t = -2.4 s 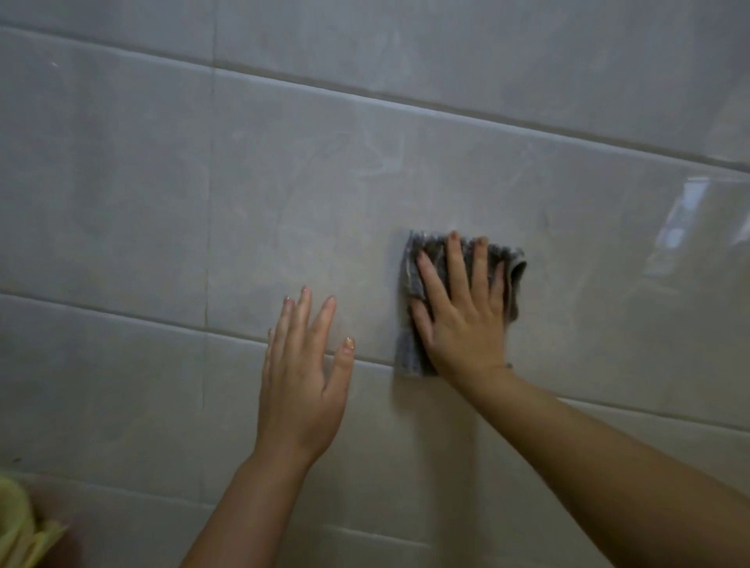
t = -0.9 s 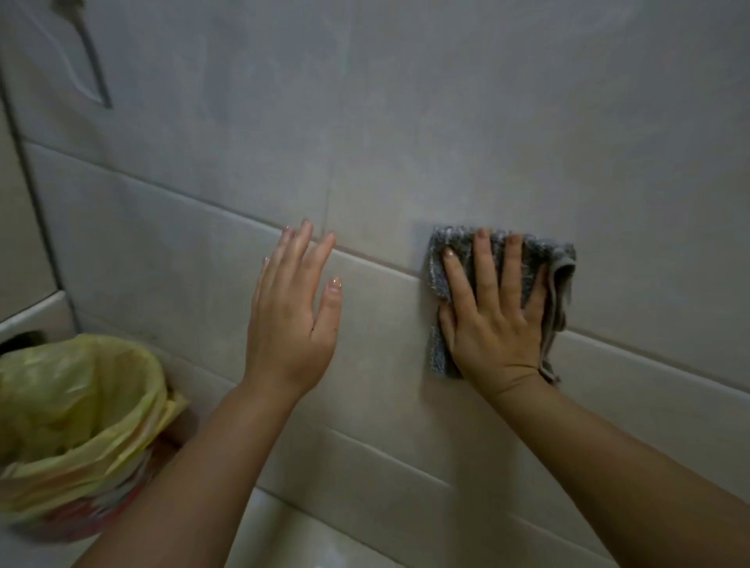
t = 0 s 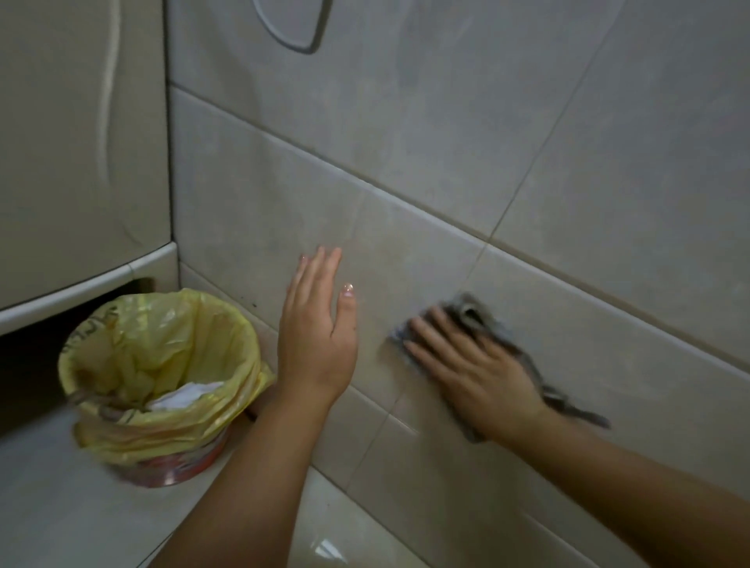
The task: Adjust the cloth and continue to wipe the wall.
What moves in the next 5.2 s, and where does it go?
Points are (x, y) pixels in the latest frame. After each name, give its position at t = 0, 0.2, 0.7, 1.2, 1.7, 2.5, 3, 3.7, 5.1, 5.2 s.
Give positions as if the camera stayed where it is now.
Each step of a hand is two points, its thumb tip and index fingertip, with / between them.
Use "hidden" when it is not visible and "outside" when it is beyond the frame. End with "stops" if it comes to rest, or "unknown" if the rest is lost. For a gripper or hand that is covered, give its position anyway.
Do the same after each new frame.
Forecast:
gray cleaning cloth: (475, 360) (508, 215) (360, 334) (447, 269) (443, 403) (573, 409) (489, 434) (608, 461) (669, 513) (602, 490)
left hand: (343, 286)/(332, 247) (327, 283)/(320, 247) (298, 303)/(295, 266) (327, 297)/(322, 261) (378, 318)/(368, 273) (439, 317)/(428, 265) (479, 335)/(462, 283) (582, 384)/(566, 322) (617, 435)/(610, 370) (615, 435)/(608, 371)
right hand: (454, 351)/(423, 307) (439, 220)/(439, 169) (332, 362)/(300, 320) (402, 273)/(388, 229) (425, 430)/(388, 394) (525, 411)/(511, 366) (464, 453)/(430, 413) (562, 456)/(562, 414) (605, 487)/(642, 449) (551, 487)/(573, 440)

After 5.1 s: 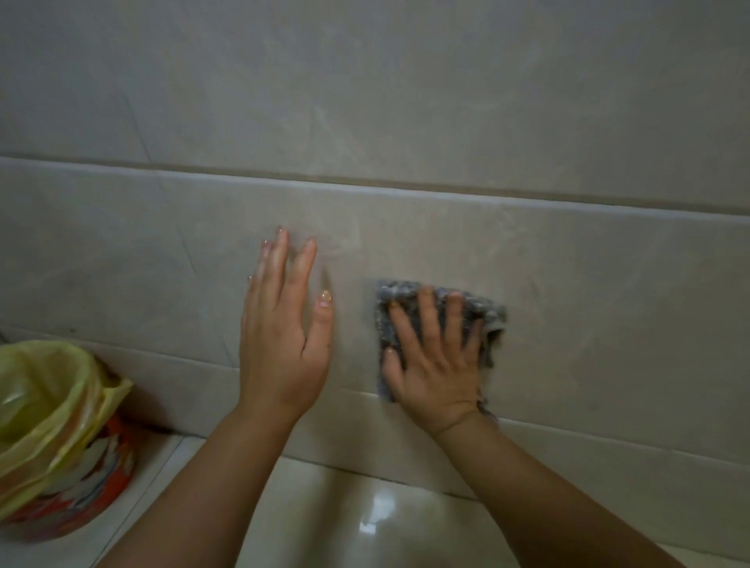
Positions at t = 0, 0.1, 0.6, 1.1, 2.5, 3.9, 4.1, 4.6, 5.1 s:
gray cleaning cloth: (437, 336) (396, 345) (514, 397) (432, 339) outside (642, 329) (501, 363) (695, 360) (603, 404)
left hand: (321, 292)/(307, 239) (322, 293)/(307, 240) (318, 308)/(304, 255) (307, 317)/(295, 265) (460, 305)/(448, 245) (464, 319)/(463, 257) (459, 311)/(454, 249) (456, 325)/(451, 264) (447, 337)/(446, 274)
right hand: (392, 340)/(397, 295) (363, 362)/(348, 315) (494, 410)/(466, 372) (387, 351)/(388, 307) (689, 255)/outside (572, 321)/(627, 280) (464, 367)/(461, 326) (629, 351)/(674, 310) (643, 369)/(619, 377)

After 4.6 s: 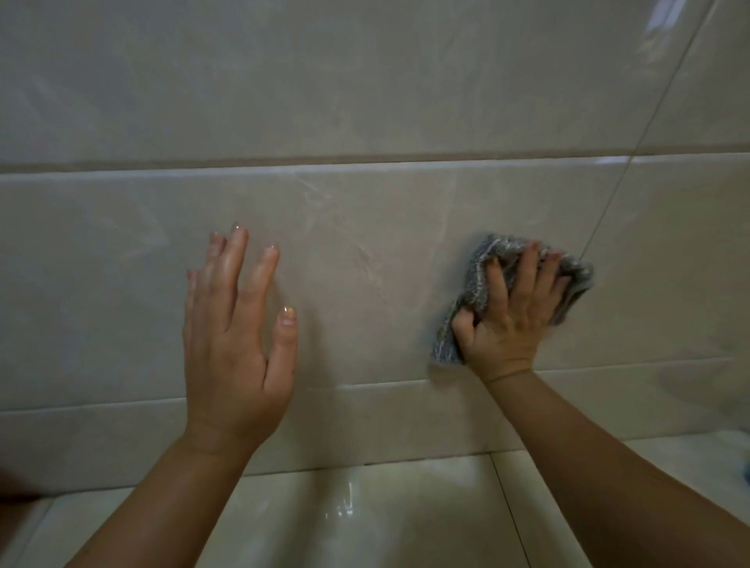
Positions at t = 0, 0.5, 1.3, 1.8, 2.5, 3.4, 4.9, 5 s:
gray cleaning cloth: (512, 293) (463, 347) (461, 338) (498, 305) (627, 232) (749, 211) (634, 308) (660, 315)
left hand: (279, 306)/(264, 243) (268, 321)/(256, 255) (240, 337)/(228, 268) (342, 300)/(336, 228) (666, 172)/(693, 46) (580, 237)/(574, 171) (554, 242)/(547, 183) (548, 247)/(541, 184)
right hand: (467, 297)/(492, 252) (484, 310)/(475, 320) (470, 335)/(495, 356) (474, 302)/(478, 298) (559, 228)/(649, 181) outside (592, 297)/(640, 259) (648, 296)/(698, 279)

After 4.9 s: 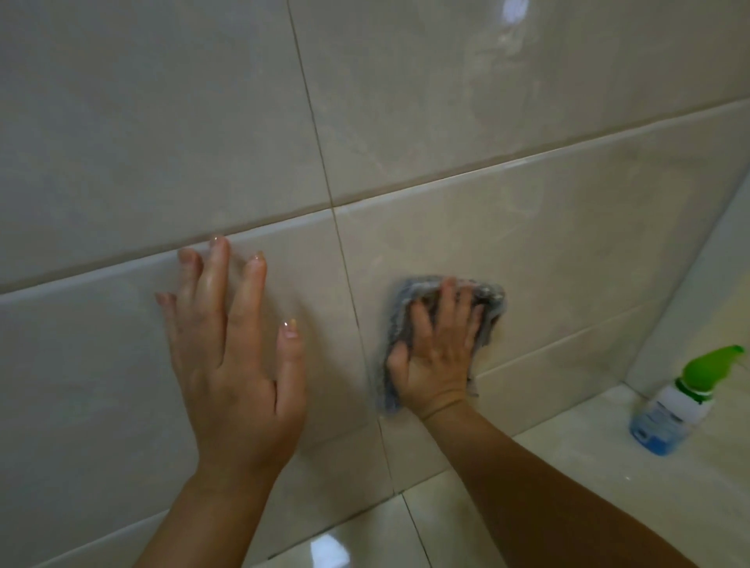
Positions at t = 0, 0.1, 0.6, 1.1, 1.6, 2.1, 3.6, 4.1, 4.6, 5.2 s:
gray cleaning cloth: (441, 333) (473, 328) (394, 386) (457, 259) (510, 199) (562, 197) (653, 168) (689, 163) (677, 246) (698, 161)
left hand: (273, 320)/(242, 260) (262, 330)/(231, 265) (250, 331)/(214, 261) (346, 324)/(323, 260) (377, 317)/(357, 262) (443, 297)/(425, 227) (605, 138)/(655, 70) (633, 160)/(682, 97) (618, 180)/(668, 125) (579, 188)/(626, 132)
right hand: (407, 329)/(429, 285) (458, 314)/(495, 285) (441, 345)/(460, 348) (453, 238)/(495, 210) (484, 189)/(521, 135) (541, 185)/(568, 140) (636, 149)/(673, 117) (673, 150)/(706, 122) (688, 222)/(717, 213) (695, 149)/(726, 124)

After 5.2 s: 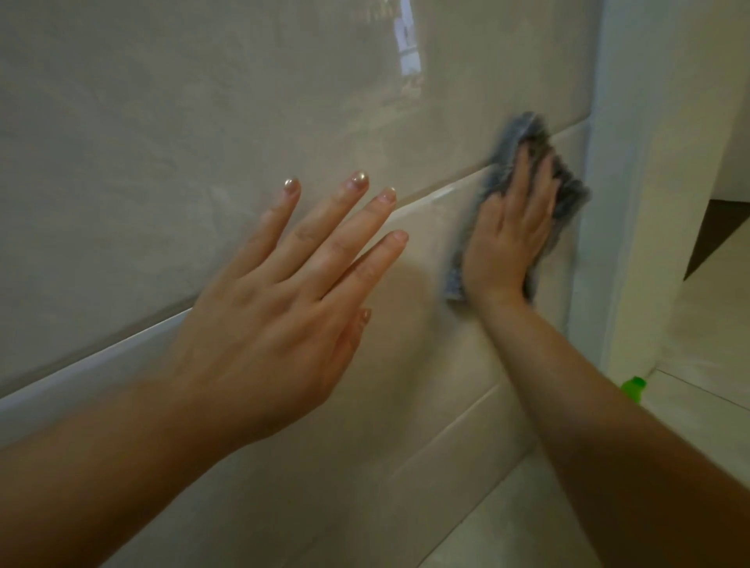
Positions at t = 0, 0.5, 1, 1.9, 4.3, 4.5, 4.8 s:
gray cleaning cloth: (519, 208) (473, 383) (462, 354) (469, 401) hidden (437, 460) (434, 482)
left hand: (351, 293)/(380, 220) (298, 339)/(325, 266) (200, 419)/(230, 345) (294, 487)/(335, 416) (352, 541)/(374, 476) (342, 567)/(358, 496) outside/(326, 540)
right hand: (508, 199)/(534, 167) (472, 365)/(493, 350) (448, 349)/(468, 314) (448, 398)/(475, 361) unknown

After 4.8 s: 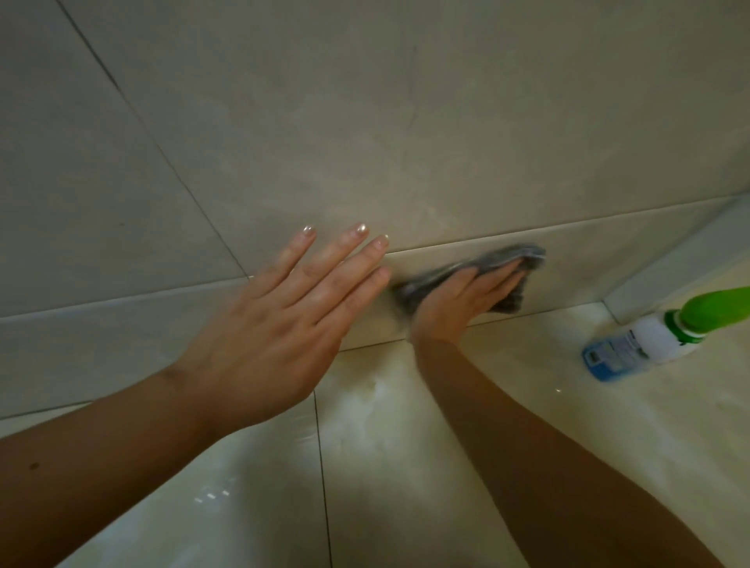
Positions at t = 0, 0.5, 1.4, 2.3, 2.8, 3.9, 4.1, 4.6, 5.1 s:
gray cleaning cloth: (475, 279) (448, 277) (398, 295) (326, 294) (300, 299) (283, 335) (307, 357) (457, 327) (370, 324)
left hand: (332, 311)/(372, 253) (322, 320)/(353, 267) (179, 332)/(185, 259) (166, 328)/(171, 261) (162, 329)/(163, 259) (187, 340)/(194, 277) (198, 346)/(205, 283) (276, 341)/(289, 282) (281, 325)/(290, 265)
right hand: (473, 266)/(516, 256) (424, 294)/(445, 255) (401, 315)/(423, 256) (333, 273)/(319, 287) (291, 287)/(291, 304) (288, 334)/(278, 335) (311, 373)/(299, 361) (445, 323)/(445, 330) (380, 324)/(382, 328)

